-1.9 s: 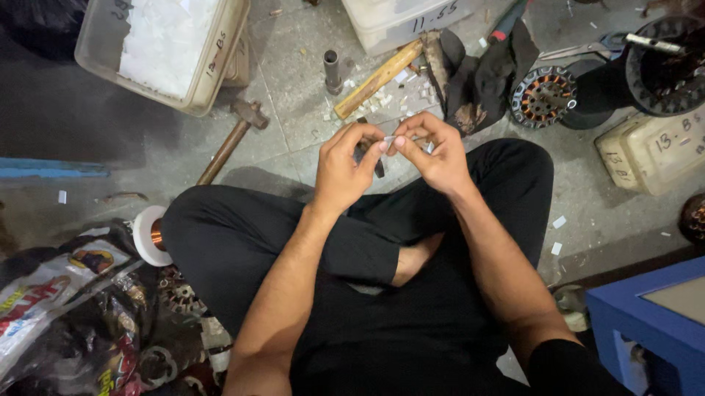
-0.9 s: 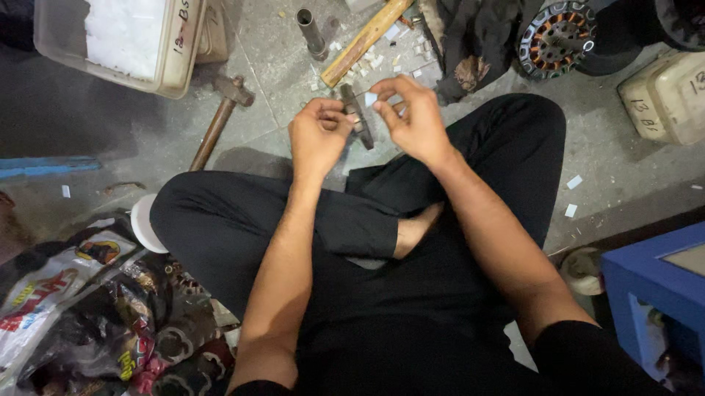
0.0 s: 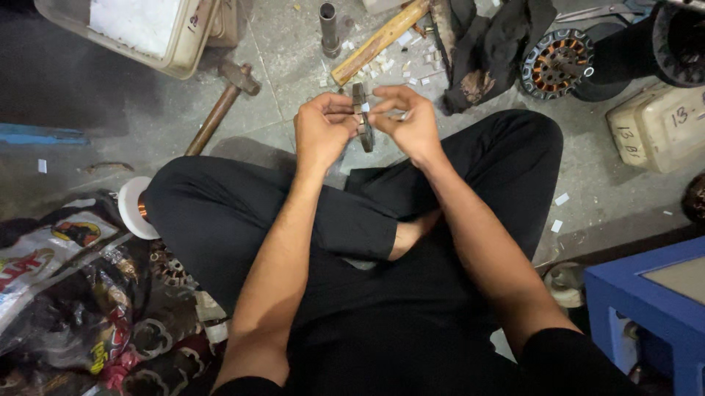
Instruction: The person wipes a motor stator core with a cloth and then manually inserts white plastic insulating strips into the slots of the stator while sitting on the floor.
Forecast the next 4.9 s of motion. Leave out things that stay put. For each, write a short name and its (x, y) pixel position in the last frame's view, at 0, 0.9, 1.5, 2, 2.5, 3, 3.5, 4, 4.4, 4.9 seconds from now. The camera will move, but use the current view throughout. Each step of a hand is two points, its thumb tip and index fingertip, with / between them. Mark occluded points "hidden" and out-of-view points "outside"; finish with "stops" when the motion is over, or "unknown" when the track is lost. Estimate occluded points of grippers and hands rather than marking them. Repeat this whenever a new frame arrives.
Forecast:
dark metal stator core: (362, 118) (359, 94) (369, 129) (361, 116) (369, 115) (358, 122) (367, 112) (371, 110) (370, 103) (372, 111)
bunch of white insulating strips: hidden (406, 124) (417, 116) (427, 109) hidden hidden hidden hidden hidden hidden
small white insulating strip: hidden hidden (379, 103) (392, 96) (387, 94) (367, 101) (368, 112) (392, 90) (393, 84) (399, 95)
left hand: (357, 118)/(355, 102) (398, 126)/(403, 106) (376, 96)/(370, 77) (387, 100)/(381, 95) (384, 104)/(380, 98) (351, 93)/(342, 101) (360, 96)/(358, 95) (372, 97)/(366, 84) (385, 92)/(382, 77) (392, 96)/(390, 91)
right hand: (372, 116)/(374, 101) (428, 70)/(384, 84) (384, 108)/(391, 99) (397, 100)/(403, 92) (393, 102)/(393, 89) (371, 107)/(373, 94) (378, 108)/(375, 99) (401, 93)/(403, 83) (407, 84)/(407, 76) (403, 92)/(409, 92)

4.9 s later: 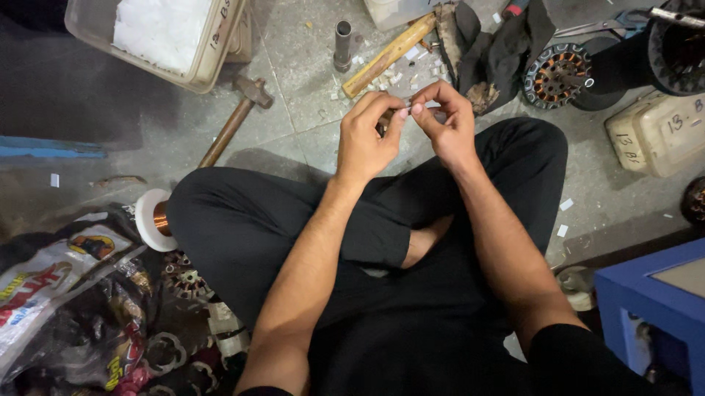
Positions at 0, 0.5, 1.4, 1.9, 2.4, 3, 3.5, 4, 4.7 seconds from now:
small white insulating strip: (409, 109) (398, 113) (383, 125) (380, 121) (384, 120) hidden hidden hidden hidden
left hand: (404, 110)/(402, 105) (398, 115)/(392, 111) (374, 129)/(374, 111) (368, 124)/(375, 108) (374, 122)/(373, 106) (371, 111)/(368, 99) (407, 126)/(408, 112) (411, 133)/(410, 124) (385, 101)/(387, 93)
right hand: (412, 106)/(418, 107) (403, 115)/(404, 102) (391, 125)/(390, 114) (388, 123)/(388, 117) (390, 120)/(390, 117) (407, 99)/(390, 115) (447, 83)/(401, 94) (443, 81)/(394, 93) (401, 112)/(405, 104)

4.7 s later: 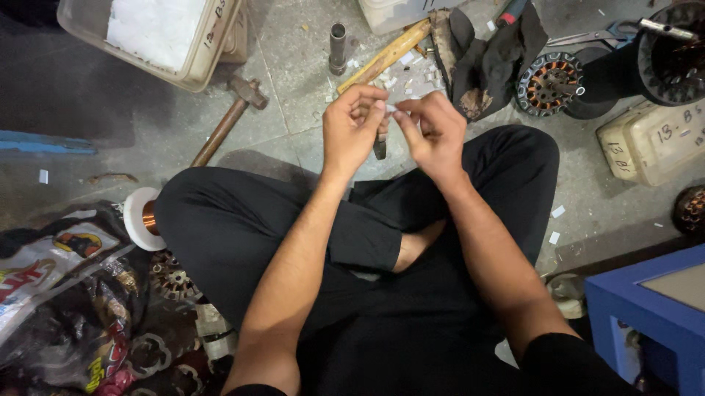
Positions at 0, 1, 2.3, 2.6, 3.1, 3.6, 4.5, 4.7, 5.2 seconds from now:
dark metal stator core: (380, 137) (377, 129) (374, 124) (378, 123) (382, 122) (383, 121) (382, 130) (384, 132) (377, 124)
small white insulating strip: (390, 108) (398, 118) (376, 121) (383, 115) (385, 118) hidden hidden hidden hidden
left hand: (383, 103)/(384, 95) (394, 121)/(392, 116) (362, 114)/(361, 111) (372, 111)/(373, 115) (376, 117)/(379, 112) (377, 114)/(378, 102) (386, 109)/(391, 107) (390, 112)/(392, 106) (392, 117)/(389, 113)
right hand: (398, 114)/(402, 106) (403, 119)/(406, 113) (384, 120)/(382, 114) (388, 122)/(391, 109) (391, 119)/(392, 114) (423, 94)/(401, 88) (396, 124)/(398, 114) (403, 114)/(407, 107) (401, 119)/(406, 115)

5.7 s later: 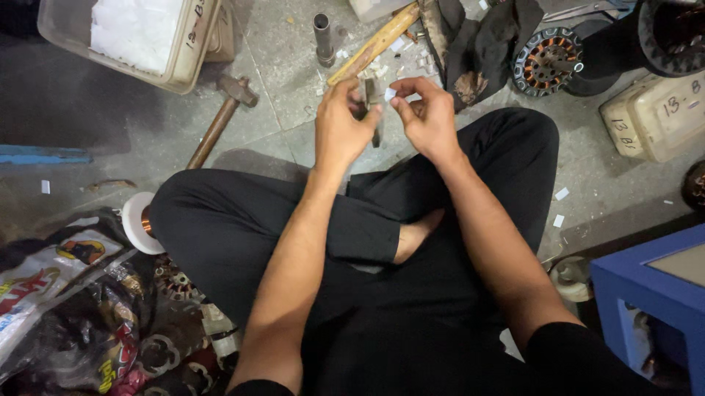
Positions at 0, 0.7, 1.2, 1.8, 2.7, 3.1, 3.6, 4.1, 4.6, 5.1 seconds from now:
bunch of white insulating strips: hidden hidden hidden hidden (405, 126) (408, 118) (429, 110) (415, 109) (418, 99) (414, 100)
small white insulating strip: (390, 95) (366, 104) (370, 100) (371, 105) hidden hidden hidden hidden hidden hidden
small white insulating strip: hidden hidden hidden hidden hidden (402, 105) (374, 88) (378, 87) (387, 92) (388, 97)
left hand: (378, 106)/(362, 86) (355, 97)/(353, 96) (355, 102)/(359, 92) (360, 106)/(362, 95) (396, 122)/(396, 113) (391, 109)/(386, 102) (370, 90)/(374, 80) (374, 92)/(373, 85) (381, 95)/(378, 91) (382, 101)/(378, 96)
right hand: (394, 101)/(394, 90) (373, 102)/(372, 97) (377, 103)/(378, 97) (380, 106)/(379, 100) (426, 70)/(386, 65) (424, 66)/(392, 89) (430, 95)/(436, 82) (415, 81)/(407, 91) (394, 92)/(397, 87) (392, 96)/(397, 95)

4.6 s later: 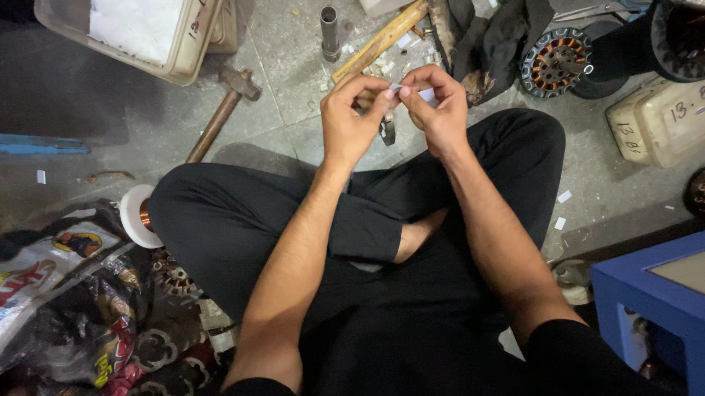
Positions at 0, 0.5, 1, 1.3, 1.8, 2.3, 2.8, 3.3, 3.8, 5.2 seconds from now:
dark metal stator core: (386, 121) (381, 117) (380, 113) (380, 110) (371, 120) (373, 120) (376, 119) (375, 117) (381, 121) (382, 115)
small white insulating strip: (395, 89) (397, 95) (389, 103) (393, 90) (374, 105) (376, 111) (378, 114) hidden hidden hidden
left hand: (389, 93)/(387, 88) (391, 98)/(387, 94) (390, 104)/(384, 103) (378, 107)/(367, 86) (362, 102)/(362, 96) (368, 102)/(366, 97) (369, 116)/(370, 96) (363, 113)/(362, 92) (381, 107)/(387, 87) (395, 97)/(378, 84)
right hand: (403, 90)/(406, 84) (400, 94)/(405, 92) (395, 105)/(395, 95) (398, 100)/(399, 87) (382, 109)/(382, 100) (383, 117)/(383, 104) (385, 116)/(385, 109) (396, 128)/(393, 118) (403, 103)/(415, 94) (404, 97)/(406, 83)

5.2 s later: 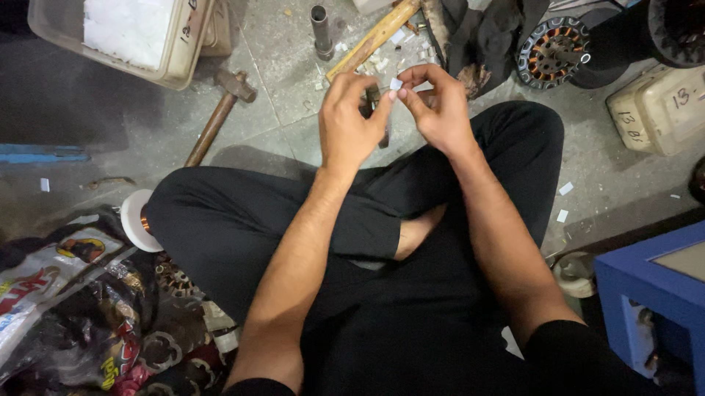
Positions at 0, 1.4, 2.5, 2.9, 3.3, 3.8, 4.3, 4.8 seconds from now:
dark metal stator core: (377, 112) (367, 108) (374, 112) (371, 122) (366, 118) (369, 116) (360, 117) (362, 102)
small white insulating strip: (395, 85) (367, 102) hidden hidden hidden hidden hidden hidden
small white insulating strip: hidden hidden (398, 104) (376, 97) (386, 91) (387, 95) (366, 103) (363, 96)
left hand: (389, 94)/(372, 81) (356, 104)/(358, 94) (392, 108)/(388, 101) (372, 90)/(370, 80) (379, 93)/(376, 89) (381, 101)/(379, 95) (353, 95)/(344, 98) (356, 93)/(353, 89)
right hand: (399, 93)/(401, 79) (374, 105)/(376, 99) (411, 68)/(385, 67) (386, 102)/(388, 93) (394, 96)/(397, 87) (392, 100)/(393, 86) (373, 106)/(373, 92) (374, 97)/(373, 88)

